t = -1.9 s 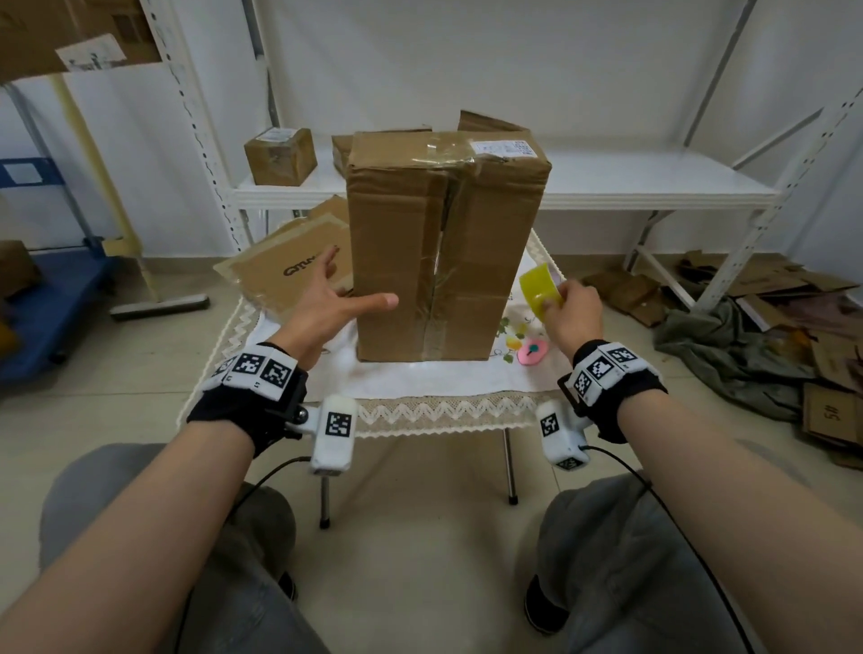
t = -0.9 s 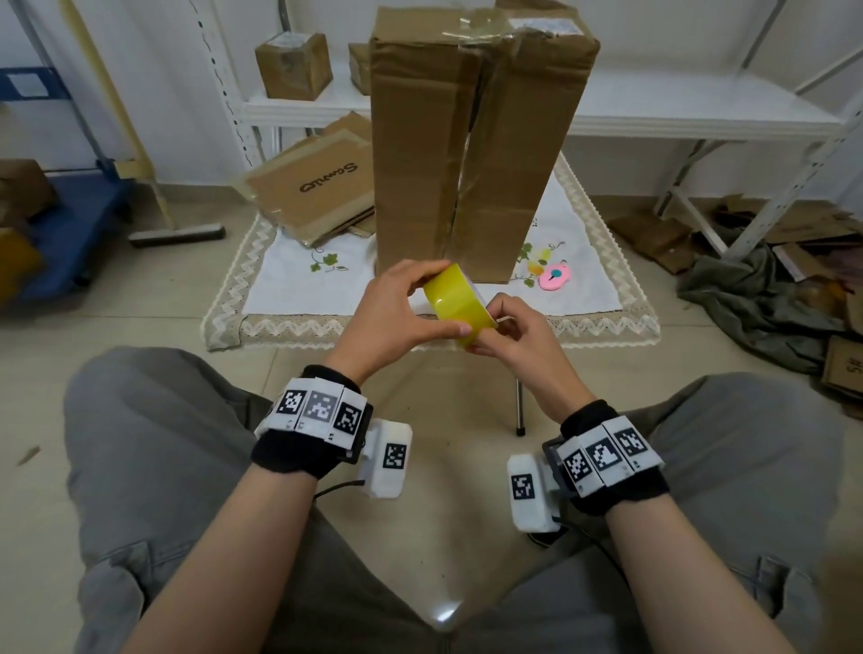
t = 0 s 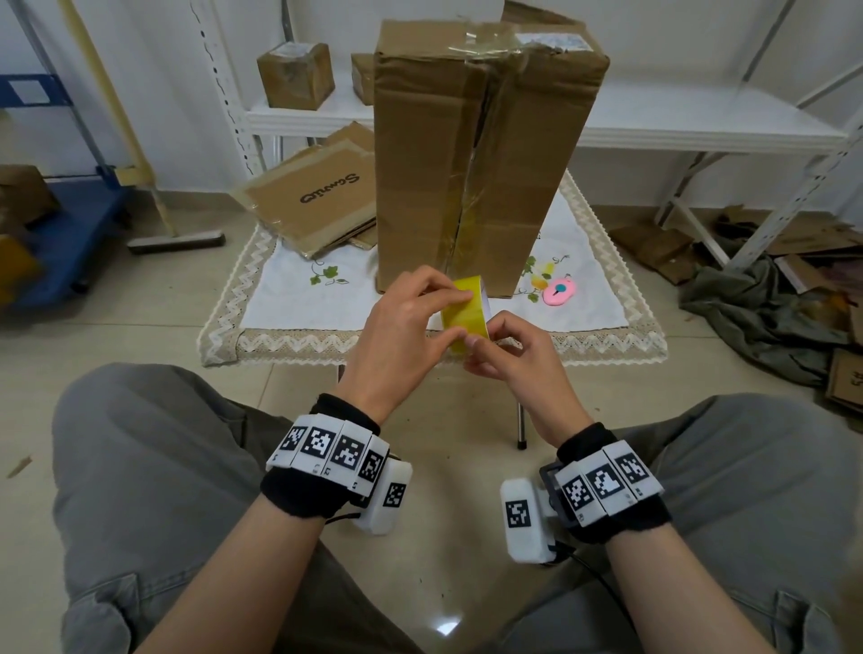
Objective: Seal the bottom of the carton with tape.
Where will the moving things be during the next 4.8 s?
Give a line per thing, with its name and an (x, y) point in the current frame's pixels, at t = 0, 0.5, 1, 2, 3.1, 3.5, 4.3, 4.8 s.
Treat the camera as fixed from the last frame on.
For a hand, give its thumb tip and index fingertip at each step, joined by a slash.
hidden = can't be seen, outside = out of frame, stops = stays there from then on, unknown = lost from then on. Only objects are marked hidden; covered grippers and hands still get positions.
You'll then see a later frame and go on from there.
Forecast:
yellow tape roll: (465, 312) (469, 311) (466, 312) (472, 268) (553, 184) (617, 93) (646, 53) (635, 45)
left hand: (462, 331)/(464, 293) (461, 321)/(458, 286) (431, 320)/(443, 296) (449, 234)/(450, 235) (389, 121)/(385, 117) (368, 50)/(365, 47) (391, 43)/(389, 43) (390, 38)/(385, 41)
right hand: (469, 337)/(483, 352) (471, 339)/(483, 353) (463, 339)/(476, 345) (456, 315)/(478, 300) (537, 186)/(569, 192) (553, 98)/(615, 111) (605, 35)/(641, 32) (600, 22)/(641, 3)

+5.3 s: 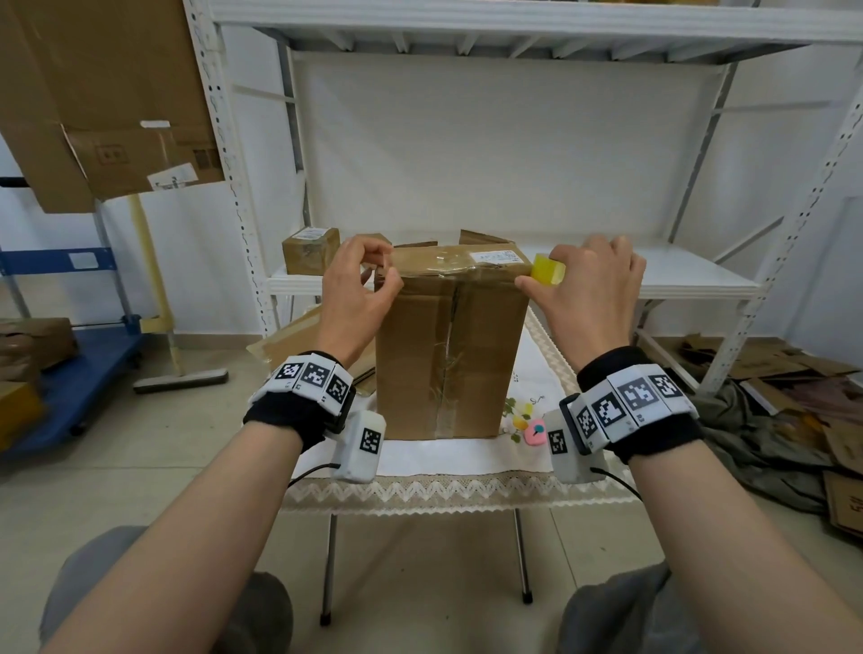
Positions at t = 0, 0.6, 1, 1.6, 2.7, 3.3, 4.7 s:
yellow tape roll: (550, 271) (565, 278) (574, 270) (565, 271) stops
left hand: (395, 268)/(390, 254) (414, 272)/(398, 268) (413, 270)/(401, 275) (402, 273)/(393, 277) (401, 271)/(388, 277) (401, 270)/(391, 247) (422, 270)/(395, 247)
right hand: (519, 266)/(551, 255) (545, 259)/(574, 264) (552, 270)/(585, 259) (537, 279)/(566, 257) (532, 279)/(560, 264) (527, 272)/(555, 253) (534, 278)/(591, 222)

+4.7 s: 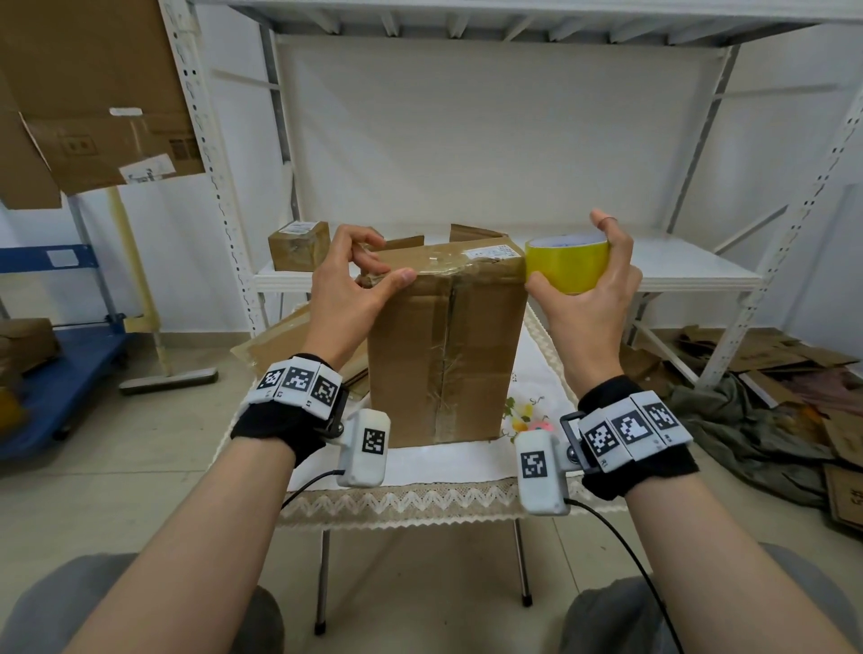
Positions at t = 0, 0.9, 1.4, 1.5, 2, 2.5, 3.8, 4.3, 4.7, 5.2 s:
yellow tape roll: (566, 263) (570, 258) (557, 248) (552, 245) (547, 242) (544, 242) (543, 242) (574, 251) (578, 255) (575, 261)
left hand: (412, 269)/(382, 244) (411, 271)/(383, 244) (408, 258)/(383, 242) (405, 257)/(384, 240) (382, 258)/(400, 251) (516, 274)/(524, 262) (494, 293)/(495, 257) (553, 288)/(549, 272) (553, 281)/(548, 270) (546, 276)/(546, 262)
right hand: (535, 277)/(597, 215) (531, 270)/(594, 222) (510, 248)/(551, 236) (513, 252)/(549, 230) (513, 252)/(541, 232) (528, 255)/(535, 237) (516, 255)/(533, 237) (548, 269)/(584, 213) (609, 292)/(598, 292) (536, 442)/(529, 428)

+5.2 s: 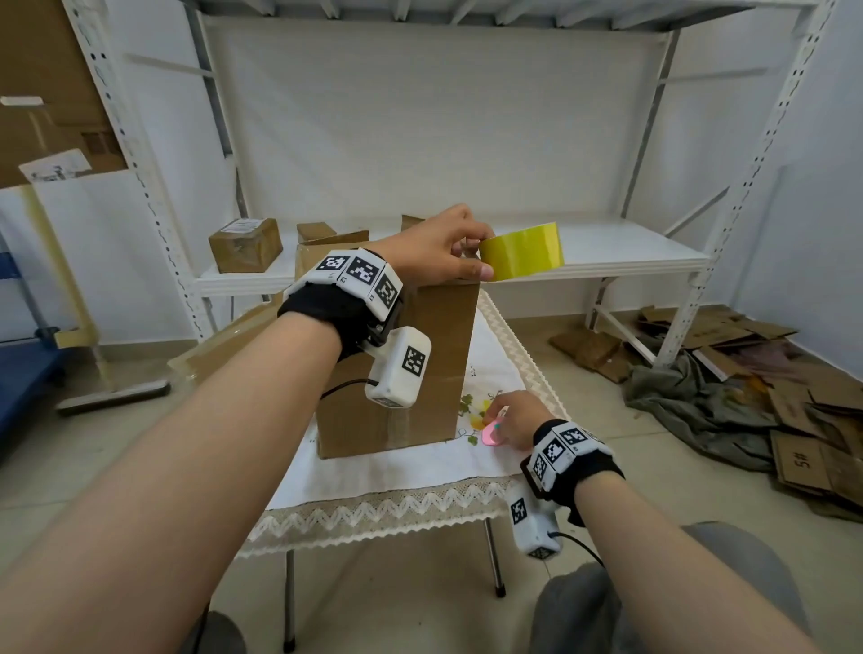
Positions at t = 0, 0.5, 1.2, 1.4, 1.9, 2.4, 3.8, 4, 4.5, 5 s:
small pink cutter: (492, 432) (517, 367) (516, 319) (542, 309) (555, 291) (576, 273) (552, 307) (524, 314) (494, 306) (494, 304)
left hand: (491, 268)/(492, 254) (493, 268)/(496, 252) (496, 265)/(495, 251) (501, 264)/(497, 252) (496, 268)/(496, 250) (488, 265)/(500, 242) (508, 256)/(494, 256) stops
right hand: (496, 438)/(489, 423) (510, 363)/(515, 362) (513, 318)/(503, 308) (536, 302)/(527, 299) (544, 283)/(566, 295) (551, 274)/(572, 255) (544, 304)/(530, 311) (516, 324)/(504, 307) (489, 306)/(485, 303) (485, 300)/(492, 292)

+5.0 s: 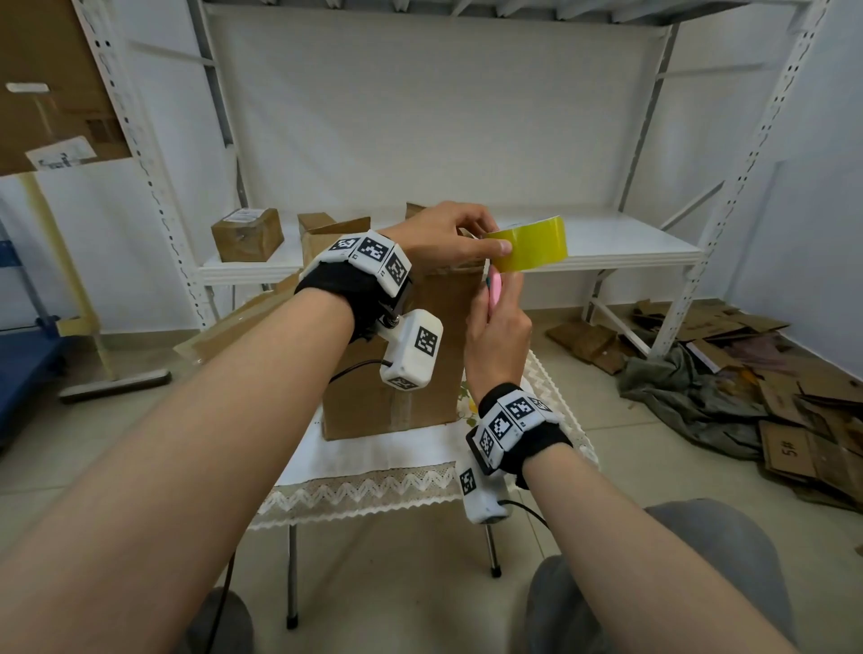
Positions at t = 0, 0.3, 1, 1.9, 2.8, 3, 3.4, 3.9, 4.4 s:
yellow tape roll: (529, 244) (524, 243) (523, 240) (531, 241) (525, 239) (526, 234) (553, 237) (590, 242) (508, 379)
small pink cutter: (494, 286) (491, 287) (501, 370) (499, 384) (499, 384) (499, 384) (499, 384) (499, 384) hidden
left hand: (509, 243)/(495, 244) (507, 243)/(495, 242) (509, 244)/(496, 244) (492, 262)/(496, 231) (490, 265)/(487, 233) (491, 264)/(489, 231) (500, 256)/(490, 243) (493, 252)/(483, 252) (492, 251)/(488, 249)
right hand: (485, 285)/(491, 278) (484, 287)/(493, 276) (499, 371)/(491, 386) (513, 248)/(546, 226) (511, 249)/(555, 223) (507, 247)/(559, 215) (523, 250)/(580, 215) (555, 248)/(624, 222) (482, 382)/(536, 359)

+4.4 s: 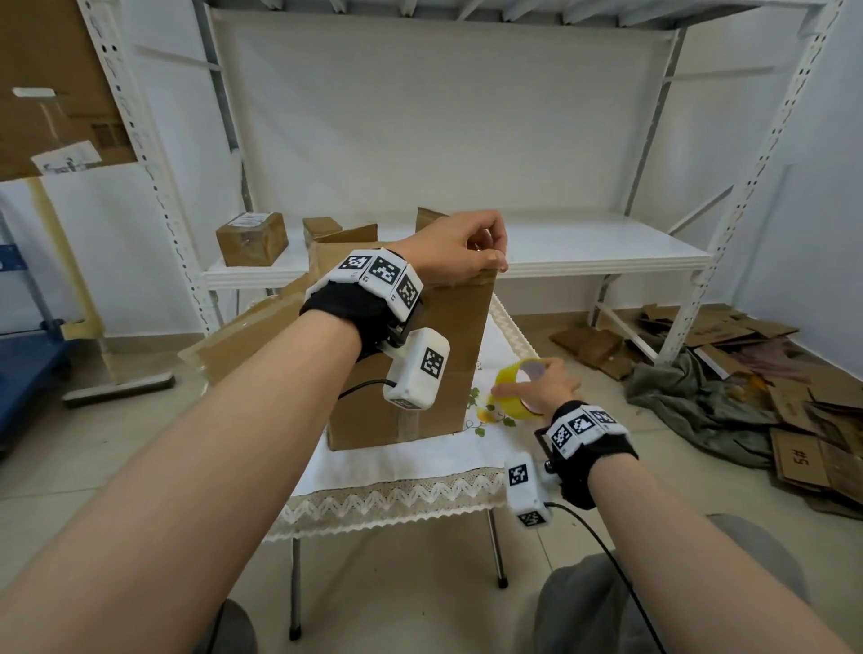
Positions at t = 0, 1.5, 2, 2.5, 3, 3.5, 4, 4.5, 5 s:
tall brown cardboard carton: (407, 344) (407, 344) (407, 344) (407, 344) (407, 344) (401, 342) (378, 260) (381, 291) (388, 314)
yellow tape roll: (520, 390) (487, 419) stops
left hand: (504, 258)/(499, 256) (463, 241)/(465, 229) (474, 249)/(462, 232) (443, 251)/(432, 241) (404, 262)/(356, 203) (414, 281)/(383, 232) (392, 196)/(347, 133) (280, 290)/(260, 298) (356, 410)/(353, 432)
right hand: (491, 391)/(545, 367) (498, 252)/(506, 248) (499, 260)/(514, 240) (476, 239)/(482, 220) (475, 251)/(464, 220) (475, 249)/(468, 218) (517, 273)/(513, 308) (510, 264)/(502, 297) (438, 249)/(463, 241)

